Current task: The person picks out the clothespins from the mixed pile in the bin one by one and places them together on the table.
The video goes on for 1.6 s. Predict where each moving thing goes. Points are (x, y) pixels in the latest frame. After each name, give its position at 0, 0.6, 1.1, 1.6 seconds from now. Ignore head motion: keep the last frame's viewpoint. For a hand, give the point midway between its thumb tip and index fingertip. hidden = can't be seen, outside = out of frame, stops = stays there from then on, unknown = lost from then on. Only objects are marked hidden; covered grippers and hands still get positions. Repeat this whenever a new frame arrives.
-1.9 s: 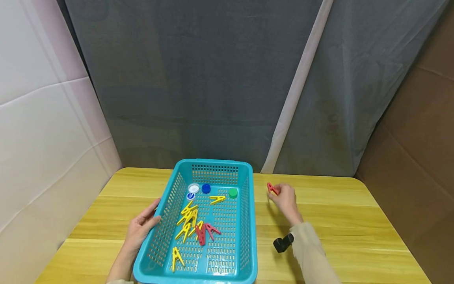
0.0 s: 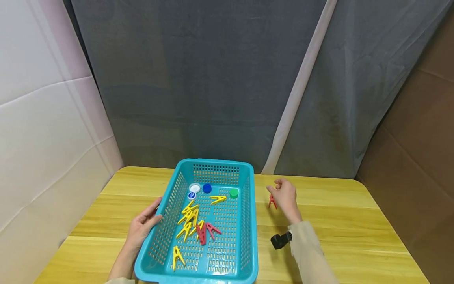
right hand: (261, 185) (247, 170) (225, 171) (206, 176)

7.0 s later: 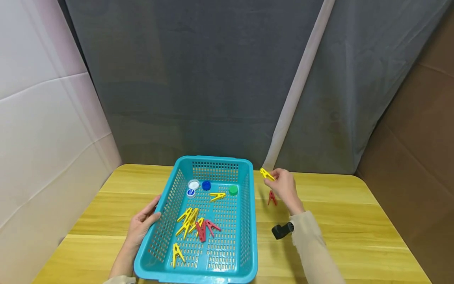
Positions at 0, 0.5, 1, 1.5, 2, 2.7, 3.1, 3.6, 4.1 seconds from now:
yellow clothespin: (267, 174) (281, 185) (284, 193) (285, 195) stops
right hand: (257, 178) (272, 188) (275, 197) (275, 201) (275, 202) (269, 186) (254, 171) (226, 168) (207, 179)

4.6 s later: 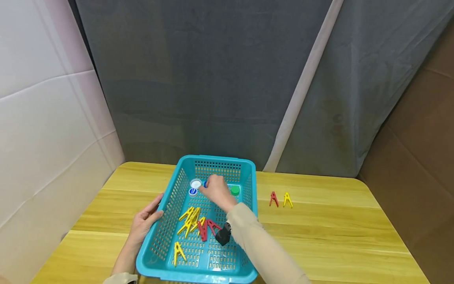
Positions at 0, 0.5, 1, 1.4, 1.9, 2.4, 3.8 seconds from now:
yellow clothespin: (195, 216) (195, 216) (195, 216) (195, 220) (198, 222) (196, 214) (212, 188)

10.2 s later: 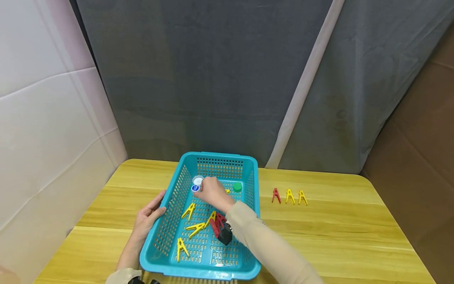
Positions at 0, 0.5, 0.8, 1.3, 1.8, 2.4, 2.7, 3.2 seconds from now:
yellow clothespin: (189, 211) (189, 211) (189, 211) (187, 210) (189, 203) (194, 191) (201, 183) (214, 176)

